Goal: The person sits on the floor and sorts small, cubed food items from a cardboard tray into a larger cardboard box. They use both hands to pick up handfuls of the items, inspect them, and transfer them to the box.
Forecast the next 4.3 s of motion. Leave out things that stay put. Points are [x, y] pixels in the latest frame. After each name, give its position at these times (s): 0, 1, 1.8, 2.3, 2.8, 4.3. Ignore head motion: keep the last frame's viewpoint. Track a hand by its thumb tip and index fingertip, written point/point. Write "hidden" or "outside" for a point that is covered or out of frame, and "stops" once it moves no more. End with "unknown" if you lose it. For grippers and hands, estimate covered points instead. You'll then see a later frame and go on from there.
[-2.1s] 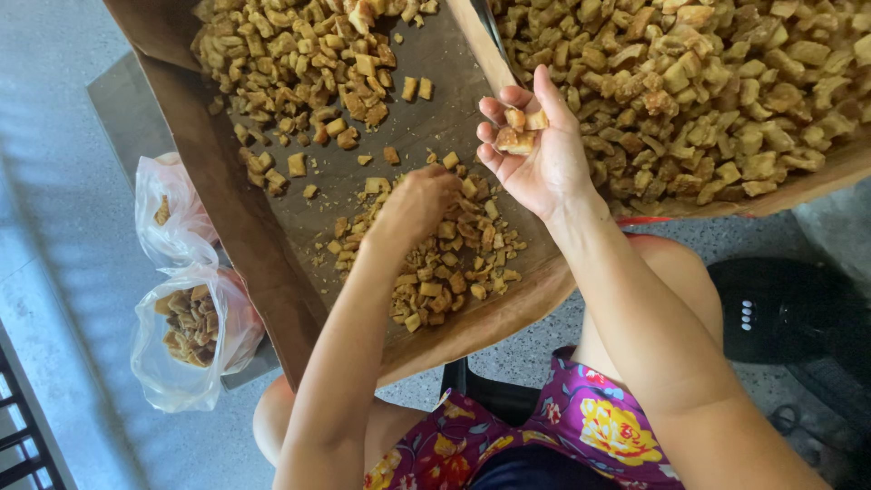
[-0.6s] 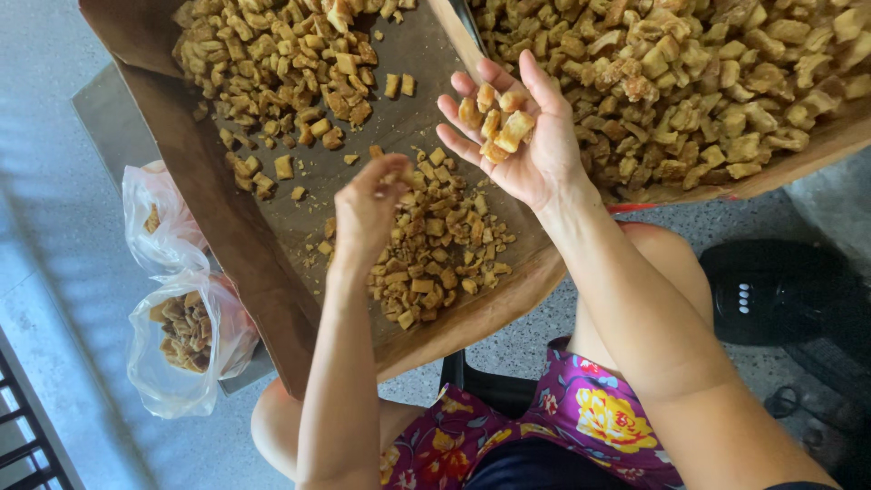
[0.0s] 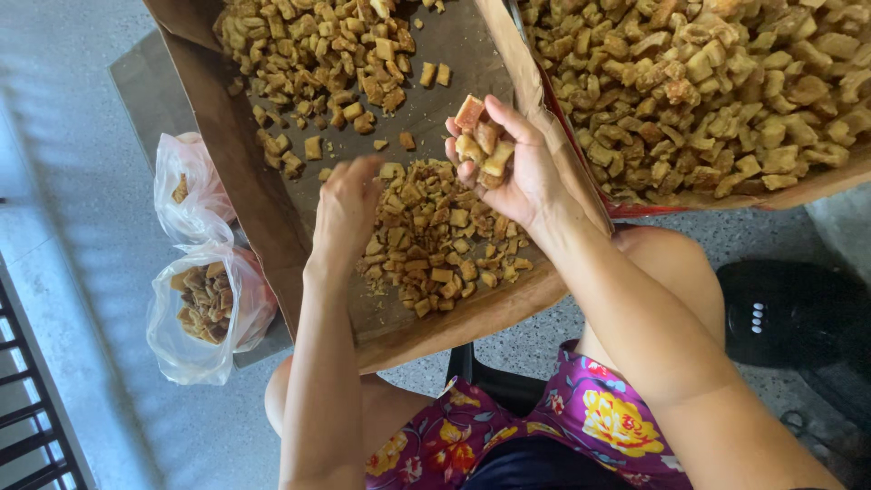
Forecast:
left hand: [377, 182]/[379, 153] [397, 197]/[397, 183] [463, 142]/[469, 108] [359, 256]/[352, 233] [376, 265]/[373, 249] [395, 142]/[395, 116]
right hand: [490, 99]/[463, 112] [504, 93]/[478, 102] [498, 103]/[466, 103] [498, 101]/[472, 106] [501, 102]/[475, 107] [498, 111]/[467, 116]

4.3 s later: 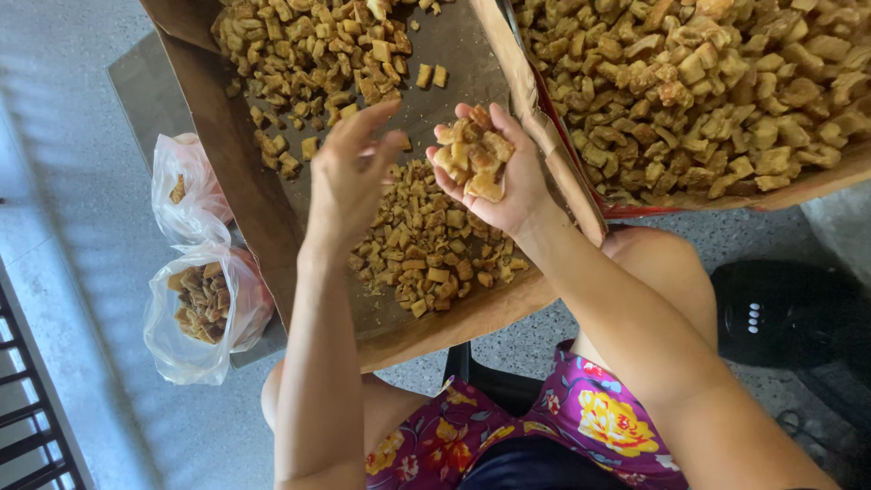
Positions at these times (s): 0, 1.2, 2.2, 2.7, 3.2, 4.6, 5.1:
pile of fried food cubes: [313, 57] [313, 57] [313, 57] [348, 8] [361, 55] [439, 179] [423, 203]
left hand: [392, 139]/[393, 113] [401, 157]/[404, 125] [219, 61]/[208, 43] outside outside outside [354, 127]/[358, 116]
right hand: [494, 109]/[463, 114] [510, 104]/[478, 100] outside unknown

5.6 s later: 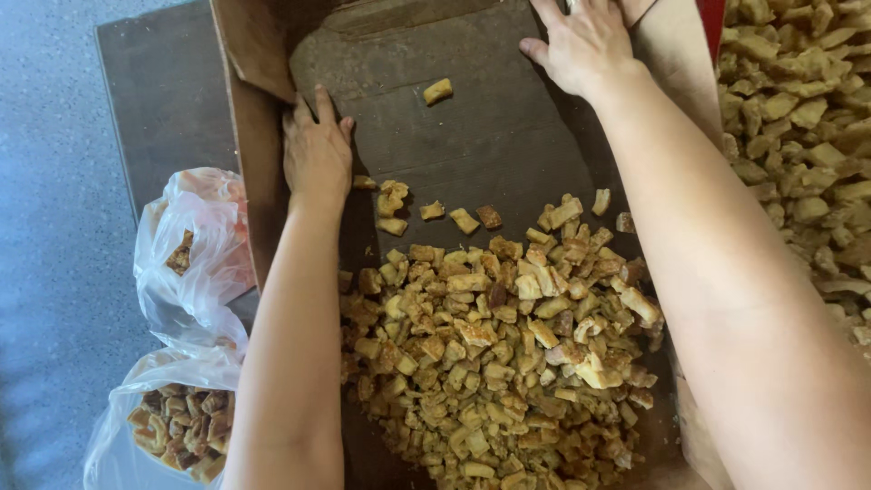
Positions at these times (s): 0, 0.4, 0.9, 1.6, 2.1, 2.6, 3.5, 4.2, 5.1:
pile of fried food cubes: [497, 320] [501, 315] [493, 329] [507, 331] [503, 365] stops
handful of fried food cubes: hidden hidden hidden hidden hidden hidden [593, 346] [542, 360] [530, 374]
left hand: [350, 117]/[316, 84] [386, 280]/[383, 258] [419, 195]/[404, 148] [508, 385]/[492, 330] [483, 364]/[467, 333] [491, 359]/[498, 345] [213, 397]/[207, 386] [468, 331]/[476, 310] [503, 375]/[517, 356]
right hand: [527, 43]/outside [577, 227]/[565, 215] [475, 134]/[431, 115] [546, 371]/[525, 329] [566, 370]/[555, 342] [567, 385]/[551, 336] [618, 346]/[599, 326] [530, 377]/[537, 340] [551, 397]/[532, 372]

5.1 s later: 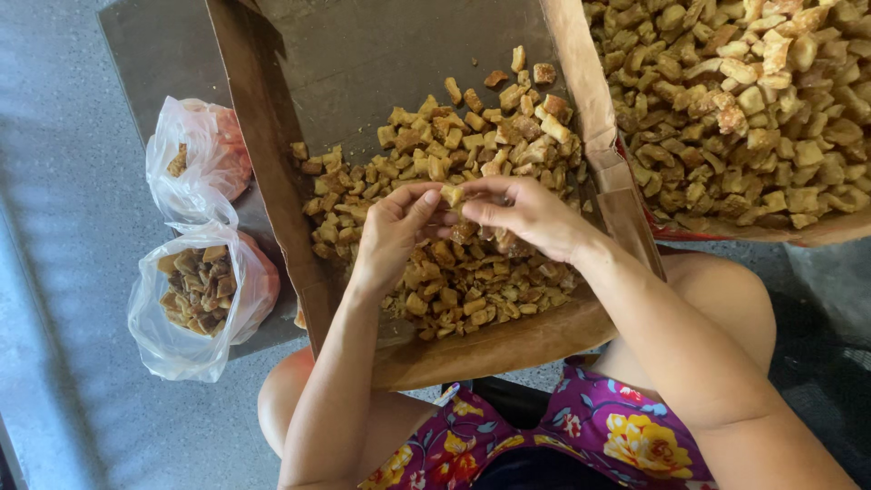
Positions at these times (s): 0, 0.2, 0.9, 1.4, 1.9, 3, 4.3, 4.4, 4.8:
handful of fried food cubes: [456, 197] [472, 202] [493, 234] [475, 210] [474, 212] [471, 211] [483, 208] [494, 195] [531, 170]
left hand: [429, 195]/[445, 187] [429, 196]/[450, 183] [454, 207]/[453, 190] [454, 217]/[450, 191] [443, 216]/[449, 187] [445, 221]/[455, 193] [471, 222]/[470, 173] [452, 208]/[453, 167] [466, 226]/[473, 196]
right hand: [472, 209]/[461, 202] [468, 216]/[456, 203] [498, 165]/[448, 198] [510, 160]/[471, 190] [497, 181]/[476, 192] [472, 212]/[461, 212] [503, 159]/[474, 176] [515, 150]/[481, 165] [554, 132]/[527, 138]

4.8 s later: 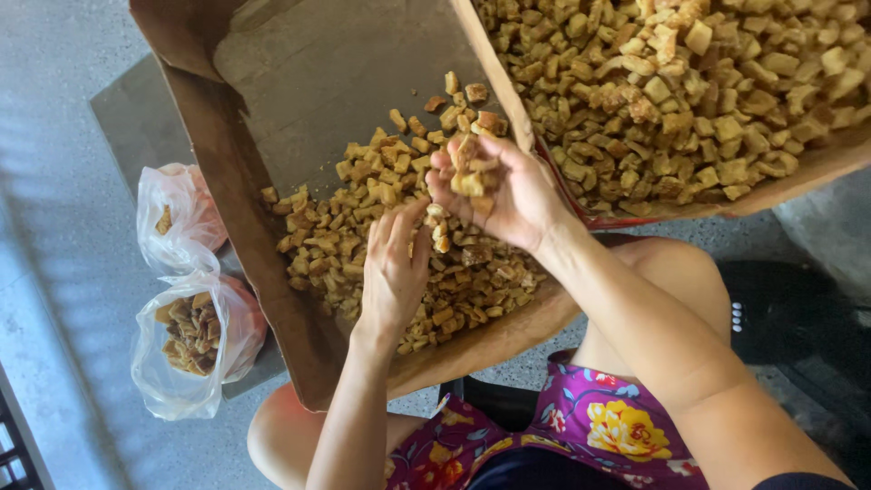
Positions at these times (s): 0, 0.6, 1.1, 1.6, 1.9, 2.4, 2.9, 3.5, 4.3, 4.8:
handful of fried food cubes: hidden hidden [494, 176] [497, 173] [468, 206] [430, 213] [432, 229] [454, 223] [428, 241] [442, 226]
left hand: [424, 232]/[423, 203] [455, 253]/[459, 240] [426, 201]/[427, 180] [453, 231]/[450, 196] [428, 230]/[421, 195] [415, 223]/[405, 204] [406, 225]/[426, 224] [415, 226]/[430, 228] [362, 218]/[399, 211] [407, 227]/[419, 214]
right hand: [484, 131]/[460, 142] [655, 32]/[661, 25] [511, 142]/[491, 163] [506, 137]/[488, 149] [476, 176]/[459, 186] [449, 221]/[443, 206] [443, 238]/[428, 220] [466, 186]/[452, 203] [446, 239]/[434, 239] [456, 218]/[445, 217]

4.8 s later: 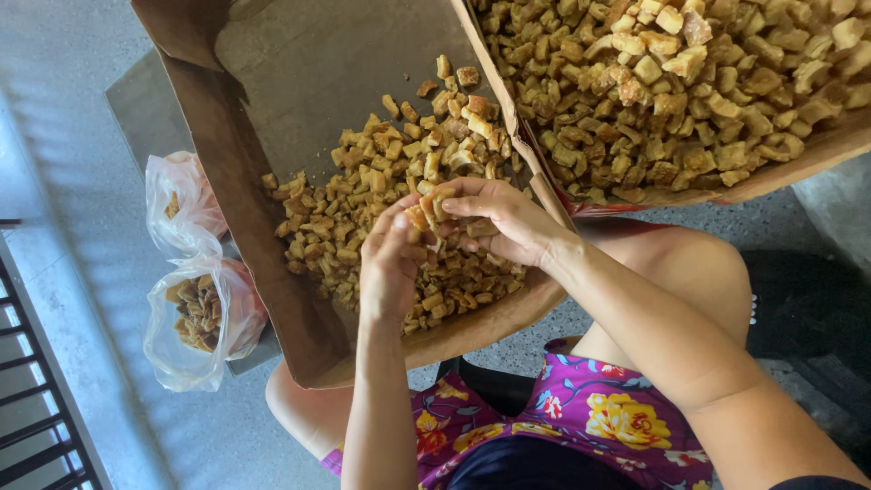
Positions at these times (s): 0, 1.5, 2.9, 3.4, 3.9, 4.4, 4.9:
handful of fried food cubes: [435, 214] [477, 203] [447, 203] [451, 214] stops
left hand: [400, 215]/[415, 202] [431, 206]/[438, 180] [436, 220]/[417, 188] [413, 235]/[425, 194] [410, 213]/[417, 200] [414, 220]/[425, 198] [407, 219]/[416, 193]
right hand: [448, 205]/[438, 205] [492, 152]/[464, 172] [449, 211]/[433, 189] [460, 189]/[446, 200] [456, 198]/[442, 199] [460, 201]/[447, 196] [461, 192]/[443, 197]

